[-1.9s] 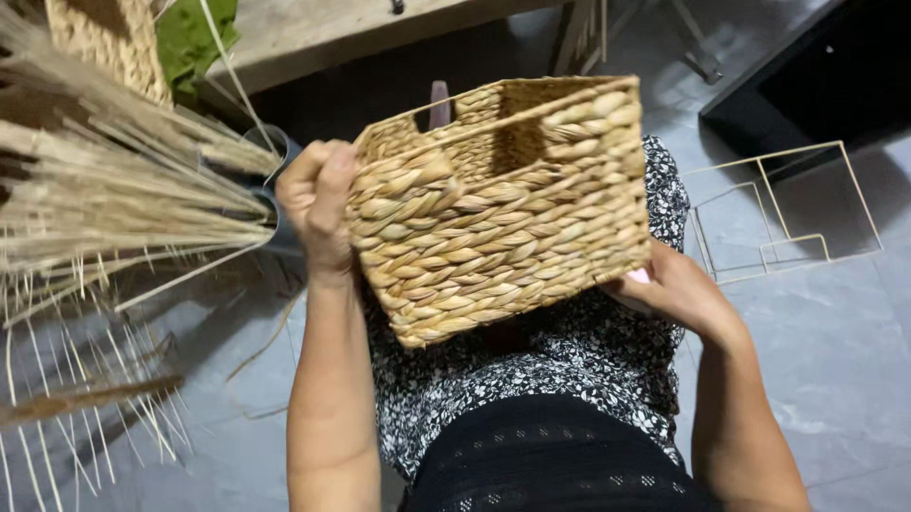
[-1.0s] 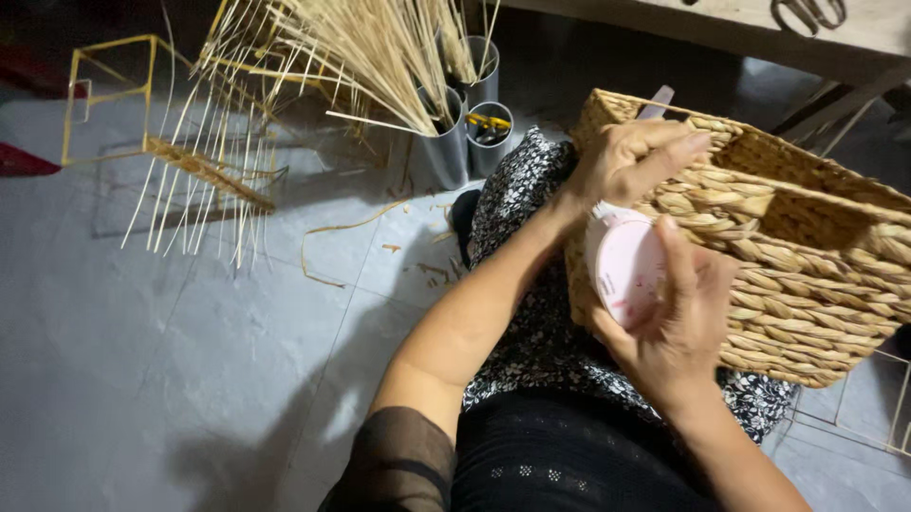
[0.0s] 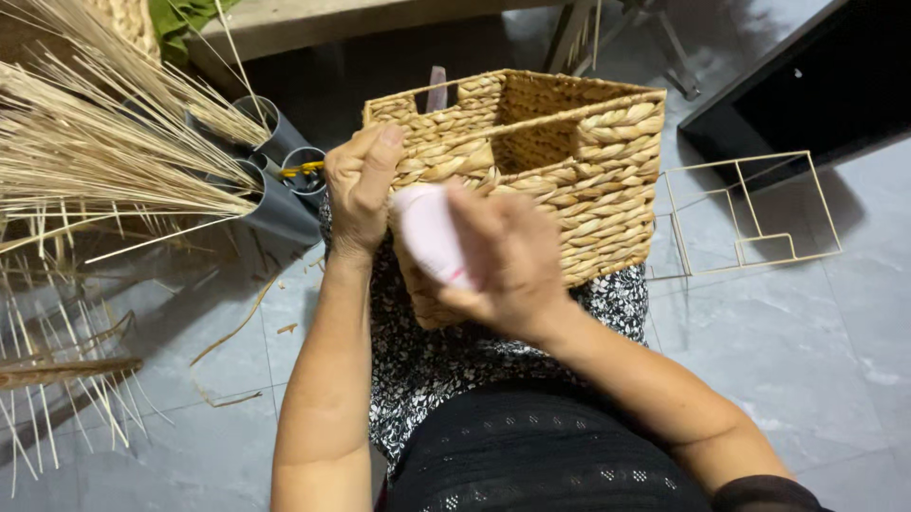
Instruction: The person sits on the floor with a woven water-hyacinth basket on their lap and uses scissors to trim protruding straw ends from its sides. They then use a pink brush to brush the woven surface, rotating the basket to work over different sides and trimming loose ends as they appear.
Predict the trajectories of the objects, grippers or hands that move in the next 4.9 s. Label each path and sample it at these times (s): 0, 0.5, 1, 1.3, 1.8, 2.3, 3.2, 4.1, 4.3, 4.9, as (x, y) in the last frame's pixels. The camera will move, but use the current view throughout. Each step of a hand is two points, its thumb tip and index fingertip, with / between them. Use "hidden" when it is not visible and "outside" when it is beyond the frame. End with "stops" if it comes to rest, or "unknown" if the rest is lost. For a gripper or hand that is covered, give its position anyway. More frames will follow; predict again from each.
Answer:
woven water-hyacinth basket: (520, 192) (512, 198) (522, 189) (517, 197) (523, 187) (525, 198) (520, 197) (517, 196) (513, 195) (541, 191)
pink oval brush: (433, 239) (642, 177) (453, 264) (683, 201) (418, 300) (688, 198) (672, 185) (676, 140) (575, 174) (502, 299)
left hand: (391, 132)/(390, 172) (397, 138)/(405, 161) (394, 126)/(394, 166) (407, 129)/(408, 163) (384, 129)/(402, 156) (394, 131)/(408, 157) (394, 130)/(401, 164) (401, 130)/(406, 161) (388, 128)/(401, 159) (454, 132)/(447, 106)
right hand: (430, 291)/(461, 197) (598, 211)/(690, 146) (454, 311)/(480, 225) (628, 232)/(719, 179) (427, 347)/(427, 265) (642, 220)/(738, 170) (621, 217)/(714, 162) (626, 177)/(720, 119) (549, 204)/(623, 139) (493, 351)/(524, 261)

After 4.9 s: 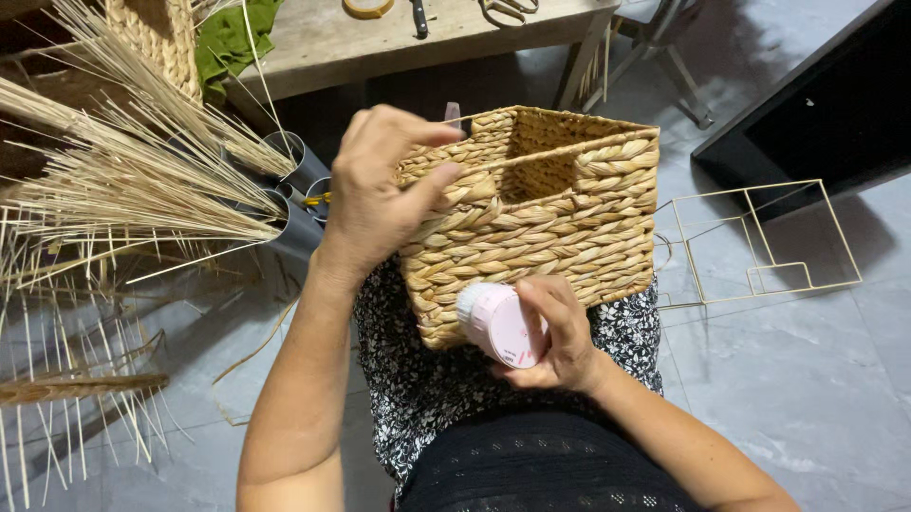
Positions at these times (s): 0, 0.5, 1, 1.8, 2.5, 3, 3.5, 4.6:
woven water-hyacinth basket: (534, 220) (534, 227) (537, 221) (503, 221) (508, 227) (523, 224) (515, 231) (539, 195)
pink oval brush: (501, 323) (503, 324) (509, 315) (647, 214) (623, 218) (433, 278) (724, 194) (608, 289)
left hand: (453, 167)/(447, 144) (533, 171)/(530, 160) (448, 126)/(426, 145) (403, 272)/(370, 229) (441, 167)/(439, 172) (415, 166)/(428, 168) (423, 164)/(435, 170) (558, 203)/(561, 182)
right hand: (494, 374)/(522, 286) (495, 373)/(523, 291) (505, 365)/(536, 282) (597, 251)/(691, 191) (583, 254)/(662, 188) (422, 318)/(458, 238) (671, 217)/(765, 169) (580, 334)/(656, 257)

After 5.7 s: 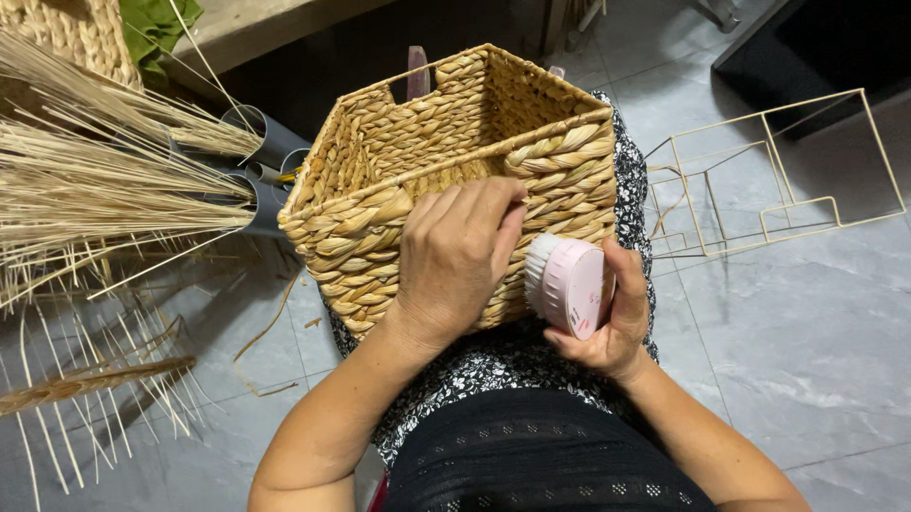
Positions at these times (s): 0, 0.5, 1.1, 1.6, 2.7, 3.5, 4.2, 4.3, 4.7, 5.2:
woven water-hyacinth basket: (458, 192) (454, 195) (450, 200) (452, 195) (458, 219) (347, 259) (430, 162) (429, 174) stops
pink oval brush: (568, 284) (568, 283) (565, 284) (407, 333) (620, 233) (661, 181) (681, 143) (661, 155) (548, 125) (388, 173)
left hand: (520, 213)/(513, 195) (519, 193)/(509, 180) (490, 202)/(494, 174) (434, 151)/(409, 167) (453, 149)/(430, 160) (368, 105)/(386, 108) (226, 107)/(273, 141) (225, 127)/(272, 147) (262, 141)/(293, 162) (269, 139)/(290, 161)
right hand: (542, 331)/(616, 246) (542, 331)/(618, 244) (542, 333)/(614, 244) (422, 375)/(416, 303) (587, 268)/(666, 197) (674, 197)/(672, 155) (703, 148)/(688, 109) (680, 165)/(668, 126) (508, 179)/(583, 104) (404, 207)/(398, 133)

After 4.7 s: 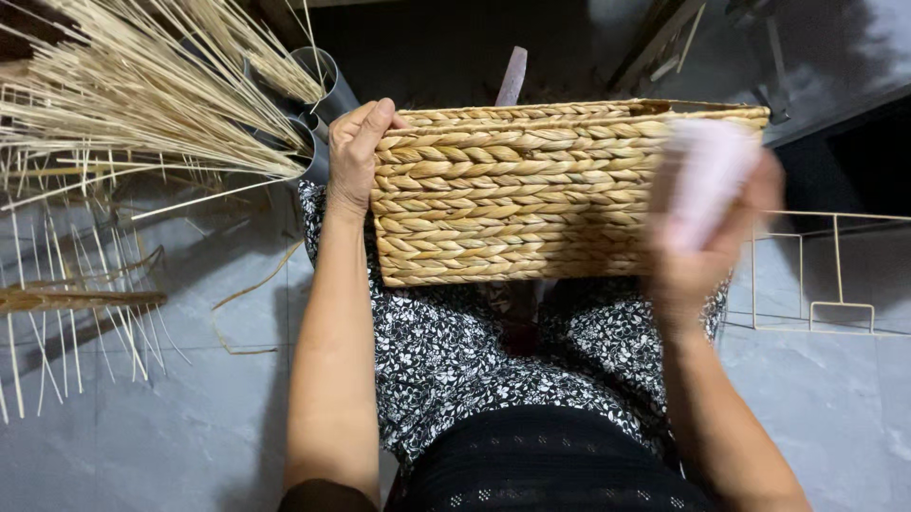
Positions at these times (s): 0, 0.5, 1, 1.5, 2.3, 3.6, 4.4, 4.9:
pink oval brush: (705, 182) (513, 177) (551, 169) (627, 155) (429, 222) (669, 225) (548, 205) (610, 171)
left hand: (385, 104)/(402, 135) (389, 104)/(398, 132) (397, 99)/(403, 134) (388, 95)/(395, 131) (374, 92)/(386, 124) (382, 86)/(390, 128) (374, 89)/(390, 117) (374, 91)/(390, 122)
right hand: (641, 221)/(748, 173) (508, 214)/(548, 144) (537, 197)/(593, 139) (600, 189)/(672, 128) (440, 265)/(452, 193) (634, 245)/(716, 199) (540, 238)/(590, 168) (579, 200)/(661, 140)

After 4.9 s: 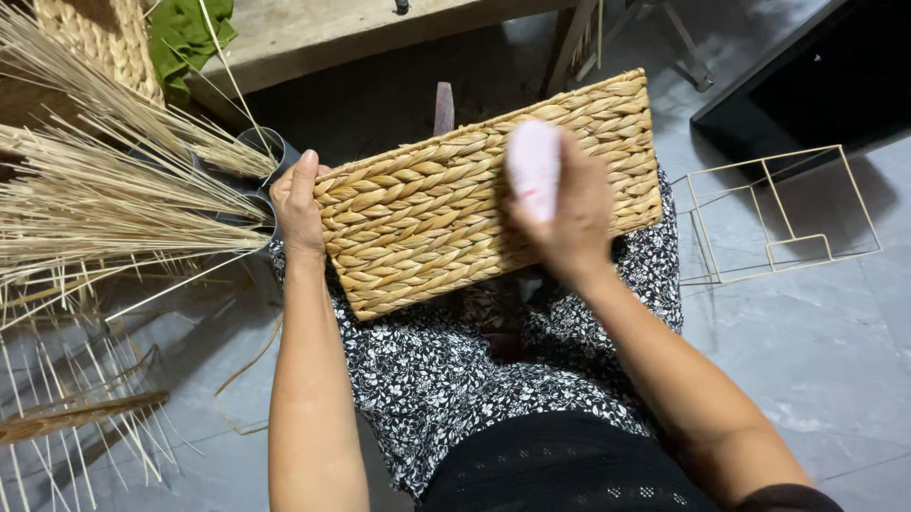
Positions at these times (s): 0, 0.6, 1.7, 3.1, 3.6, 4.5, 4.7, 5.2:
pink oval brush: (532, 171) (660, 109) (614, 123) (351, 231) (601, 128) (653, 139) (515, 201) (454, 255)
right hand: (516, 204)/(565, 133) (626, 146)/(702, 78) (581, 156)/(654, 90) (361, 276)/(359, 193) (565, 168)/(632, 100) (607, 178)/(677, 116) (491, 233)/(534, 167) (462, 290)/(473, 220)

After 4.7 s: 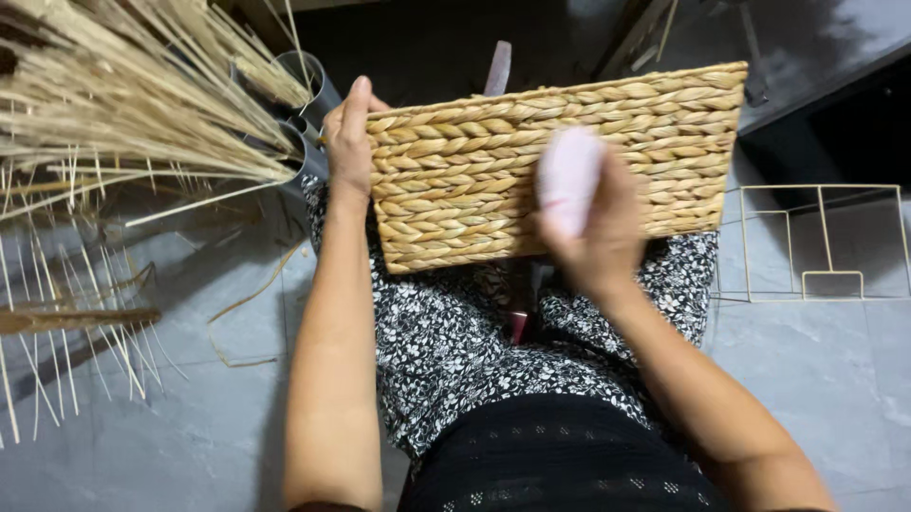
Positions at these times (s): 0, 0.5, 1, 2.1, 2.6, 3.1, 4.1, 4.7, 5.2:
woven water-hyacinth basket: (555, 166) (544, 167) (542, 169) (540, 152) (537, 153) (531, 149) (549, 149) (549, 160) (534, 168)
pink oval brush: (569, 181) (491, 225) (608, 194) (448, 201) (450, 194) (454, 204) stops
left hand: (358, 76)/(390, 116) (351, 80)/(383, 117) (349, 83)/(378, 116) (352, 81)/(366, 80) (356, 90)/(363, 89) (355, 93)/(364, 89) (369, 97)/(377, 95) (368, 101)/(376, 99) (362, 99)/(369, 92)
right hand: (541, 209)/(609, 147) (498, 262)/(530, 191) (585, 222)/(666, 169) (457, 235)/(491, 133) (481, 215)/(512, 112) (686, 130)/(697, 112) outside outside (689, 47)/(691, 13)

